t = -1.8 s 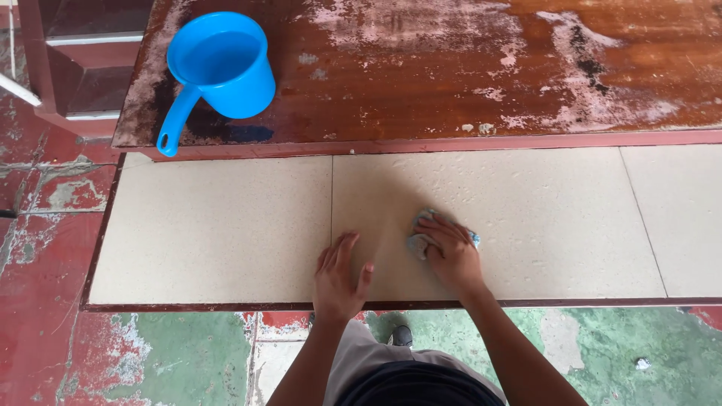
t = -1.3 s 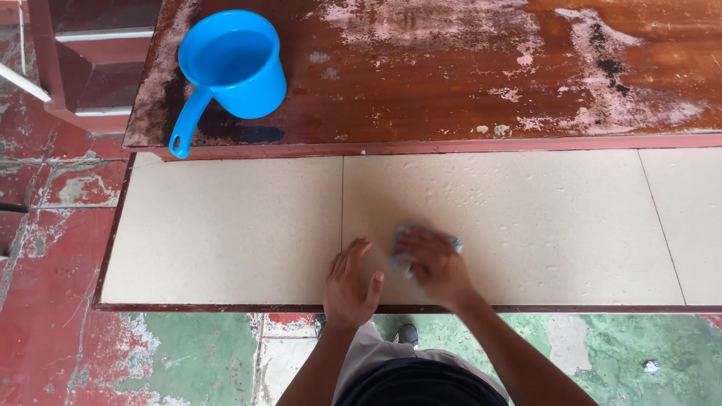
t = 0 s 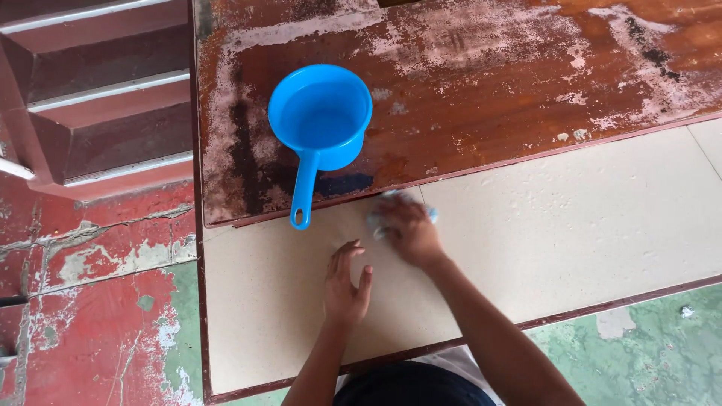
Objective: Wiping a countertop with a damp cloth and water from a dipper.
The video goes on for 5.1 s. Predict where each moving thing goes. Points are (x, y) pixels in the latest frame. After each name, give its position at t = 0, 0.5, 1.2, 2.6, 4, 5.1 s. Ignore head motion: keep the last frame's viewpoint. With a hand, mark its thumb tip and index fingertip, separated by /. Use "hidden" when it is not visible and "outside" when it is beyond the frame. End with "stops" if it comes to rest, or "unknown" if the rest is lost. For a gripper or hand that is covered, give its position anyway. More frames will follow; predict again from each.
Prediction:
blue and white cloth: (398, 214) (394, 222) (404, 303) (374, 304) (417, 310) (361, 276)
left hand: (370, 265)/(361, 250) (373, 260)/(360, 238) (372, 263)/(359, 241) (357, 320)/(337, 301) (365, 338)/(335, 313) (373, 338)/(331, 308)
right hand: (389, 231)/(375, 213) (390, 240)/(376, 222) (402, 318)/(384, 313) (366, 340)/(350, 316) (412, 332)/(396, 331) (359, 289)/(351, 275)

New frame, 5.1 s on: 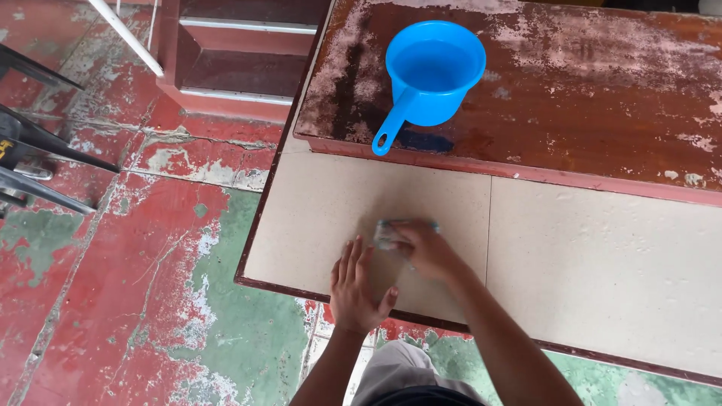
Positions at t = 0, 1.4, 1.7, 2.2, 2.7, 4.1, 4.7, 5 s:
blue and white cloth: (402, 235) (388, 209) (453, 227) (456, 261) (458, 282) (416, 266) (517, 297) (460, 256)
left hand: (396, 284)/(367, 245) (396, 282)/(365, 251) (395, 277)/(364, 245) (392, 279)/(371, 256) (391, 279)/(373, 254) (386, 273)/(374, 262) (395, 268)/(383, 260) (425, 270)/(407, 246)
right hand: (395, 245)/(393, 231) (387, 226)/(371, 209) (441, 249)/(428, 236) (445, 280)/(436, 255) (446, 297)/(440, 275) (396, 287)/(388, 269) (501, 315)/(496, 291) (439, 289)/(441, 258)

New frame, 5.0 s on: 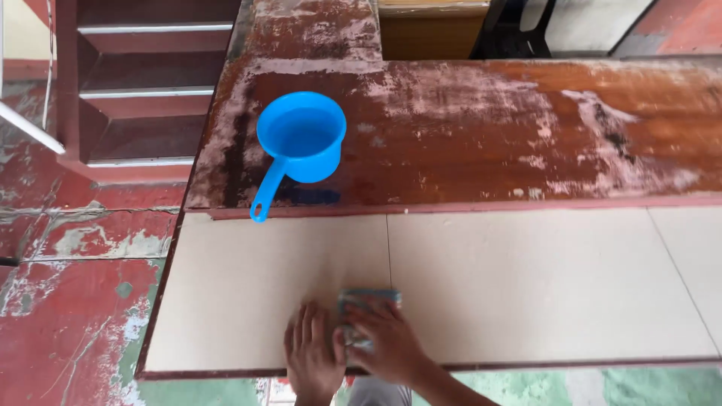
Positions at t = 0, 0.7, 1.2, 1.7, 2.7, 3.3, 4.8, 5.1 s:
blue and white cloth: (367, 312) (345, 309) (427, 283) (393, 298) (427, 257) (429, 260) (389, 243) (419, 255)
left hand: (337, 333)/(318, 312) (327, 334)/(317, 328) (350, 335)/(335, 315) (340, 328)/(328, 312) (401, 246)/(392, 231) (405, 226)/(400, 226) (363, 259)/(353, 261) (347, 248)/(349, 240)
right hand: (351, 352)/(349, 318) (340, 332)/(332, 314) (424, 305)/(417, 279) (409, 324)/(379, 302) (417, 286)/(408, 251) (413, 288)/(410, 254) (381, 265)/(375, 242) (411, 275)/(401, 256)

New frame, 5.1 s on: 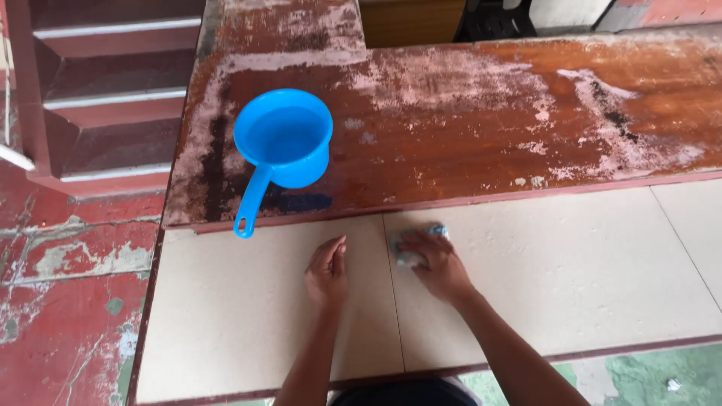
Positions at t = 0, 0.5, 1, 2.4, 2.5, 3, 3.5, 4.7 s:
blue and white cloth: (416, 245) (417, 272) (421, 263) (408, 297) (386, 332) (406, 344) (448, 312) (409, 272)
left hand: (340, 244)/(341, 235) (340, 245)/(340, 237) (342, 246)/(337, 245) (375, 262)/(365, 258) (385, 267)/(374, 259) (403, 247)/(398, 245) (369, 240)/(375, 230) (402, 376)/(402, 368)
right hand: (409, 265)/(397, 247) (419, 301)/(397, 279) (422, 287)/(406, 269) (409, 325)/(390, 306) (405, 368)/(375, 346) (420, 377)/(388, 356) (449, 346)/(430, 323) (417, 301)/(397, 288)

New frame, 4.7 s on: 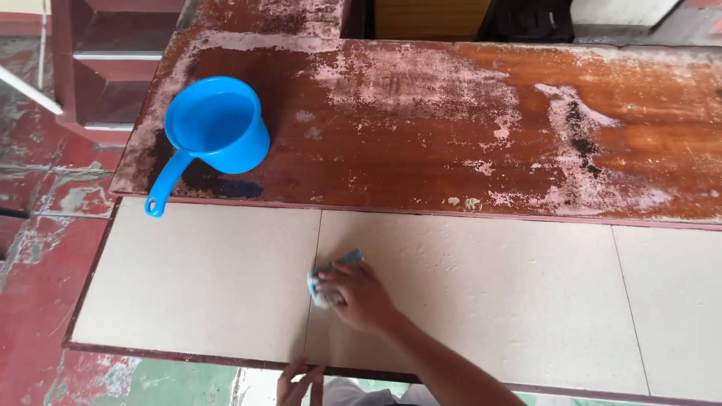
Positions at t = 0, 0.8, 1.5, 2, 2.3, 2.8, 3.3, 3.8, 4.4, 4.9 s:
blue and white cloth: (335, 279) (415, 239) (411, 276) (406, 303) (429, 321) (424, 348) (405, 364) (396, 365) (407, 379) (427, 330)
left hand: (319, 374)/(319, 366) (368, 330)/(360, 335) (368, 330)/(366, 341) (368, 337)/(369, 345) (373, 341)/(371, 347) (370, 344)/(369, 345) (375, 352)/(365, 342) (378, 361)/(354, 333) (389, 353)/(366, 328) (407, 342)/(386, 322)
right hand: (336, 308)/(319, 292) (408, 266)/(397, 244) (413, 300)/(396, 276) (412, 323)/(393, 301) (439, 343)/(416, 317) (437, 371)/(415, 346) (419, 396)/(395, 376) (402, 398)/(378, 375) (425, 401)/(397, 392) (438, 356)/(418, 339)

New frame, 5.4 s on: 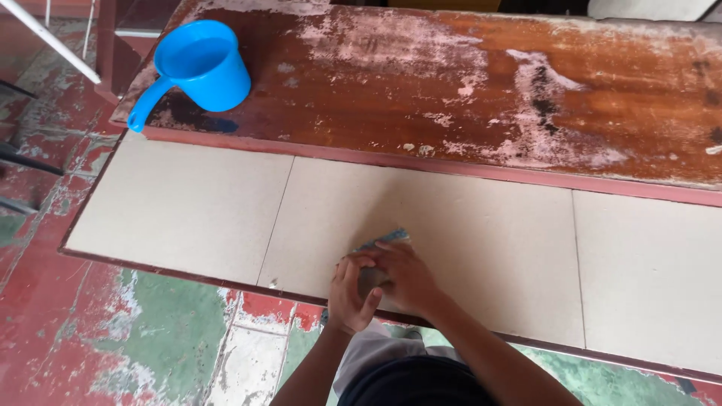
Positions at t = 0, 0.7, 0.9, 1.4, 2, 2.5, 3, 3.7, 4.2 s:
blue and white cloth: (378, 254) (338, 266) (267, 258) (113, 238) (133, 161) (116, 201) (143, 174) (153, 189) (123, 238)
left hand: (383, 290)/(371, 260) (334, 284)/(329, 260) (257, 274)/(253, 253) (100, 254)/(99, 239) (119, 165)/(115, 150) (51, 166)/(85, 148) (73, 174)/(100, 155) (96, 187)/(119, 165) (83, 180)/(107, 167)
right hand: (380, 283)/(365, 260) (317, 304)/(314, 262) (250, 296)/(239, 258) (94, 280)/(85, 249) (118, 201)/(120, 168) (98, 220)/(105, 193) (128, 183)/(135, 165) (136, 203)/(144, 182) (105, 259)/(111, 231)

